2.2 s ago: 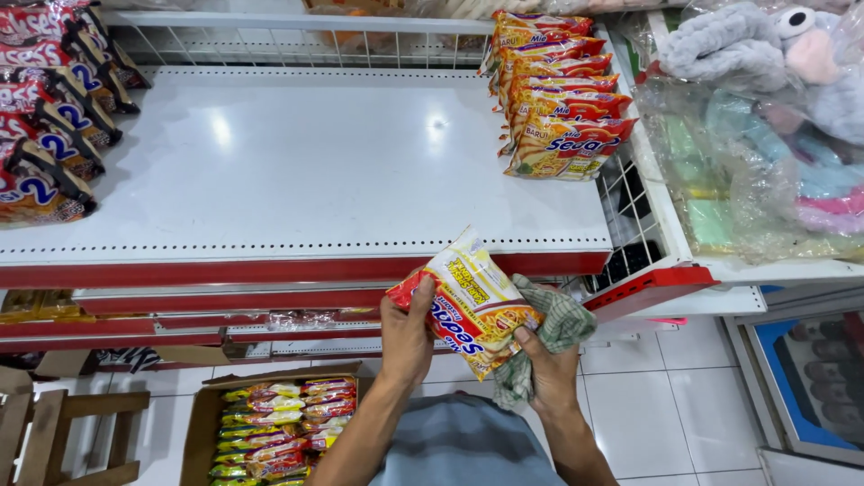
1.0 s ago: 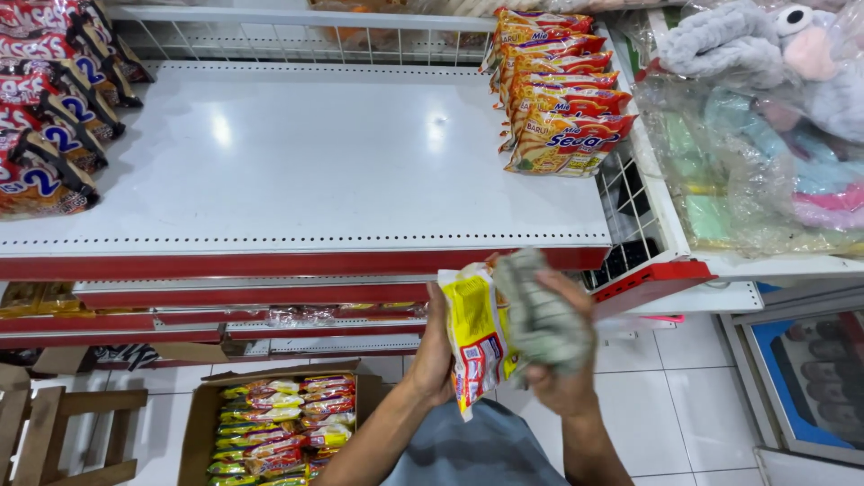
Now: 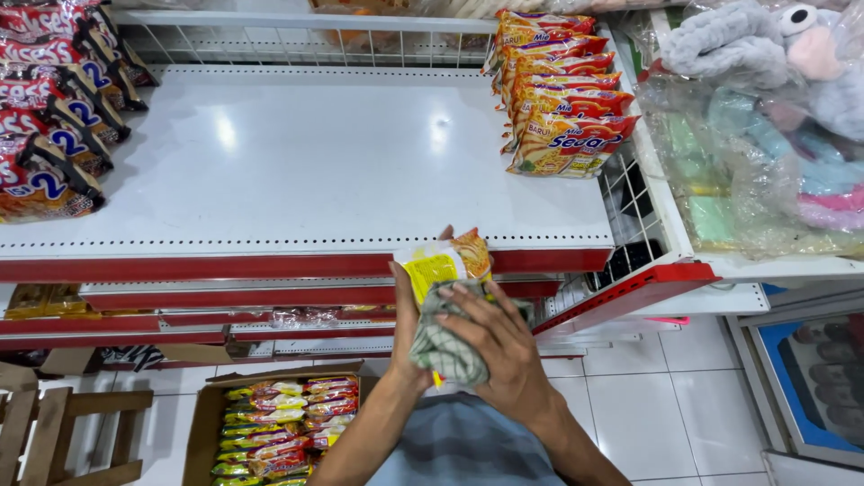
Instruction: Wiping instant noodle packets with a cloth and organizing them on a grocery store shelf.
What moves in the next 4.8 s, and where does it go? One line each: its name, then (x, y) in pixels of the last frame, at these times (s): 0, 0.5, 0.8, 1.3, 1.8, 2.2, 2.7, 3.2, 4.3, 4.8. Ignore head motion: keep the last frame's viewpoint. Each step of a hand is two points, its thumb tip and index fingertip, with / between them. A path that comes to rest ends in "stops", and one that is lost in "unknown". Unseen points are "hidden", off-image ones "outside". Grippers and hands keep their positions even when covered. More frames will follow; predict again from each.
Mie Sedaap noodle packet: (443, 294) (455, 322) (456, 327) (461, 331) (453, 318) (467, 304) (473, 353) (459, 337) (462, 294) (468, 311)
green checked cloth: (451, 335) (482, 295) (486, 297) (481, 284) (461, 332) (467, 361) (474, 311) (486, 295) (529, 330) (472, 338)
left hand: (382, 265)/(444, 233) (413, 280)/(472, 266) (417, 288)/(477, 275) (436, 283)/(486, 277) (424, 271)/(480, 283) (444, 286)/(489, 297) (419, 302)/(486, 298) (458, 315)/(480, 294) (432, 290)/(449, 245) (435, 304)/(486, 300)
right hand: (431, 364)/(441, 318) (456, 319)/(486, 275) (460, 320)/(488, 277) (466, 299)/(485, 260) (440, 361)/(446, 319) (445, 382)/(442, 358) (455, 330)/(460, 303) (461, 315)/(478, 278) (485, 333)/(508, 291) (450, 358)/(461, 304)

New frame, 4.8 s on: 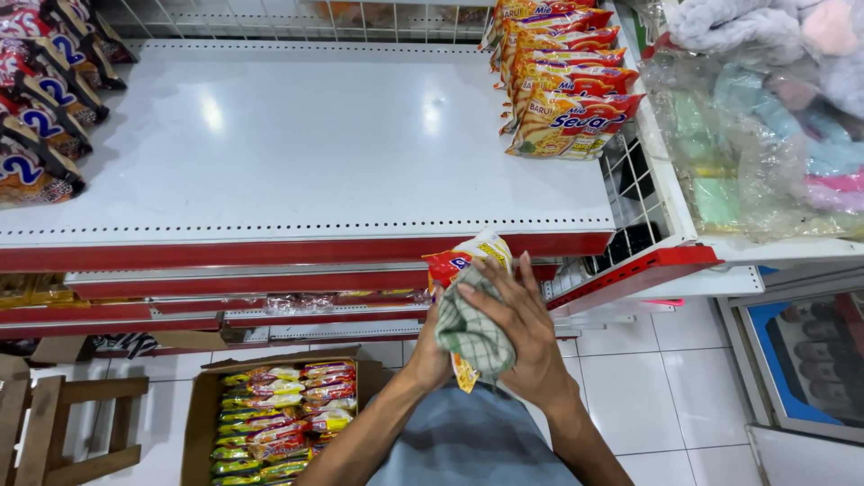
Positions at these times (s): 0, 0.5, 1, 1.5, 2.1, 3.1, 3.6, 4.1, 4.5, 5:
Mie Sedaap noodle packet: (467, 297) (448, 298) (444, 280) (464, 274) (456, 297) (523, 288) (557, 190) (580, 155) (578, 145) (578, 144)
green checked cloth: (474, 325) (538, 283) (509, 355) (524, 351) (567, 293) (599, 301) (585, 343) (584, 353) (578, 348) (577, 348)
left hand: (434, 290)/(486, 286) (401, 268)/(470, 257) (376, 263)/(449, 218) (399, 239)/(433, 236) (421, 256)/(447, 269) (489, 317)/(493, 266) (537, 214)/(536, 164) (563, 165)/(576, 130) (559, 155)/(570, 120) (550, 165)/(564, 59)
right hand: (451, 345)/(463, 291) (527, 284)/(549, 241) (496, 320)/(489, 310) (523, 318)/(518, 314) (555, 295)/(547, 293) (611, 283)/(611, 283) (599, 319)/(592, 323) (587, 330)/(581, 332) (579, 327)/(574, 329) (577, 327)/(573, 330)

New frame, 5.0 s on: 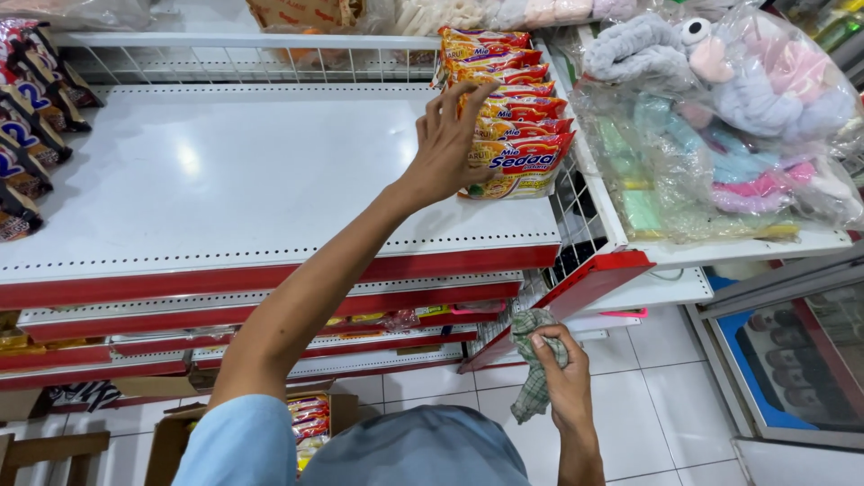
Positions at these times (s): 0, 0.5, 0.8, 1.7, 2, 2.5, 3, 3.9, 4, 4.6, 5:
Mie Sedaap noodle packet: hidden hidden hidden hidden hidden (303, 481) (278, 472) (346, 317) (360, 309) (378, 281) (376, 277)
green checked cloth: (535, 358) (513, 349) (464, 356) (368, 443) (370, 443) (364, 434) (361, 427) (414, 310) (431, 308) (446, 332) (452, 325)
left hand: (494, 185)/(493, 91) (312, 241)/(321, 231) (270, 338)/(283, 332) outside (280, 457)/(284, 476) (286, 462)/(290, 484) (262, 465)/(277, 467) (368, 346)/(364, 313) (367, 330)/(367, 297) (362, 292)/(381, 282) (359, 284)/(362, 267)
right hand: (533, 337)/(530, 340) (507, 330)/(504, 334) (450, 340)/(450, 341) (321, 447)/(335, 434) (329, 446)/(345, 433) (336, 445)/(349, 434) (331, 419)/(334, 414) (394, 311)/(404, 300) (414, 310)/(424, 301) (426, 318)/(430, 310) (426, 310)/(436, 309)

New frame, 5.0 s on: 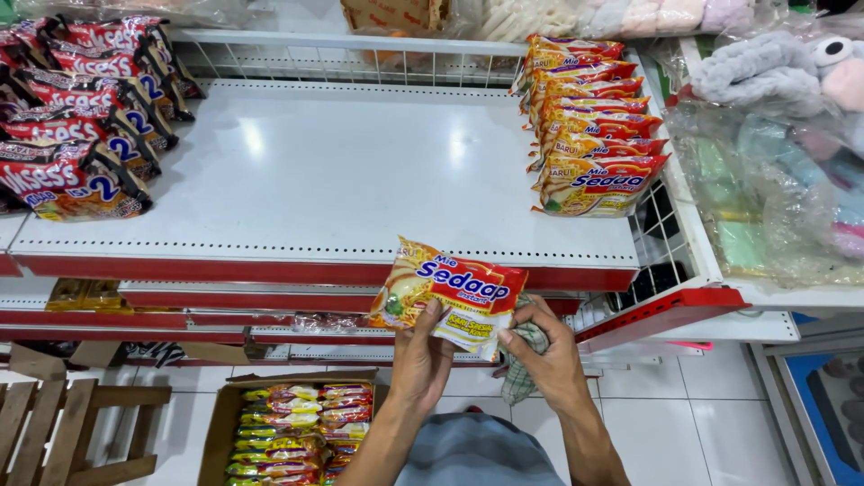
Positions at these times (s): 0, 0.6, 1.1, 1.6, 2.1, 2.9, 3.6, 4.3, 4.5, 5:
Mie Sedaap noodle packet: (450, 298) (455, 319) (475, 352) (479, 333) (468, 319) (454, 330) (449, 336) (460, 350) (448, 327) (466, 349)
green checked cloth: (522, 355) (566, 310) (535, 303) (540, 276) (534, 293) (460, 314) (507, 280) (442, 308) (433, 367) (484, 275)
left hand: (435, 305)/(435, 286) (459, 332)/(448, 288) (470, 376)/(477, 330) (465, 303)/(463, 334) (414, 276)/(460, 277) (422, 314)/(463, 297) (401, 316)/(460, 303) (425, 316)/(471, 310) (417, 304)/(467, 310) (421, 308)/(482, 313)
right hand: (497, 338)/(506, 336) (544, 315)/(541, 307) (511, 337)/(516, 321) (513, 289)/(530, 283) (513, 319)/(535, 271) (443, 352)/(437, 307) (491, 305)/(499, 274) (431, 357)/(422, 309) (429, 420)/(412, 383) (462, 303)/(474, 274)

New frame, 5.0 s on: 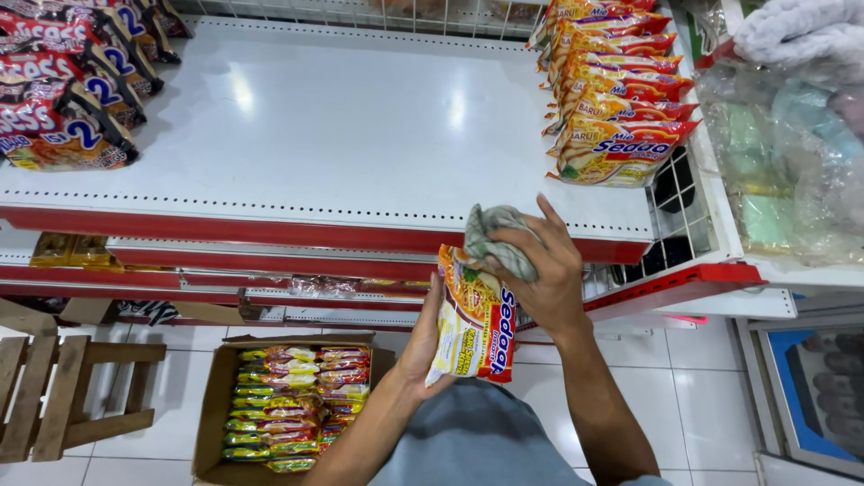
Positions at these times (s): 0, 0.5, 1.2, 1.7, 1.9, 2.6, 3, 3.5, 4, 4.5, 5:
Mie Sedaap noodle packet: (475, 317) (463, 322) (470, 289) (472, 290) (466, 300) (449, 280) (490, 282) (468, 314) (474, 339) (474, 344) (470, 333)
green checked cloth: (499, 242) (493, 284) (464, 314) (477, 313) (504, 273) (517, 340) (534, 332) (528, 296) (507, 286) (473, 288) (480, 294)
left hand: (430, 275)/(492, 282) (431, 294)/(471, 282) (408, 266)/(479, 279) (424, 273)/(490, 288) (459, 277)/(486, 268) (427, 276)/(460, 258) (470, 277)/(458, 242) (421, 285)/(483, 270) (437, 294)/(500, 304) (445, 288)/(503, 303) (435, 277)/(489, 282)
right hand: (475, 270)/(488, 240) (474, 313)/(483, 272) (450, 358)/(445, 320) (461, 351)/(460, 312) (486, 302)/(494, 257) (512, 342)/(514, 302) (501, 317)/(525, 280) (494, 337)/(511, 280) (485, 310)/(494, 270) (455, 316)/(463, 261) (453, 332)/(457, 280)

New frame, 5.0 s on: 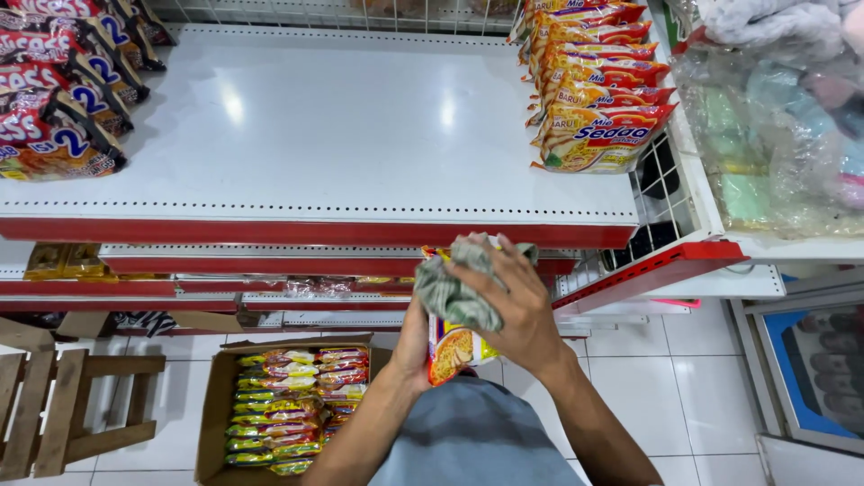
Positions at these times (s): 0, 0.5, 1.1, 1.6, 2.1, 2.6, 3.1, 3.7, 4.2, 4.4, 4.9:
Mie Sedaap noodle packet: (458, 324) (451, 305) (456, 297) (455, 295) (456, 279) (466, 301) (455, 263) (497, 274) (508, 293) (517, 297) (528, 301)
green checked cloth: (463, 283) (475, 273) (479, 267) (512, 293) (458, 317) (460, 282) (461, 294) (526, 344) (584, 320) (580, 321) (586, 333)
left hand: (421, 270)/(474, 274) (413, 271)/(470, 260) (448, 288)/(461, 282) (409, 263)/(461, 254) (452, 278)/(438, 248) (451, 293)/(473, 282) (431, 271)/(464, 264) (476, 282)/(485, 255) (491, 293)/(495, 270) (491, 294)/(499, 267) (497, 302)/(510, 276)
right hand: (439, 322)/(439, 271) (460, 300)/(462, 250) (480, 273)/(484, 223) (527, 288)/(512, 255) (444, 348)/(452, 294) (452, 294)/(455, 252) (454, 318)/(453, 277) (539, 307)/(538, 278) (582, 306)/(591, 290) (572, 324)/(580, 297) (589, 321)/(597, 317)

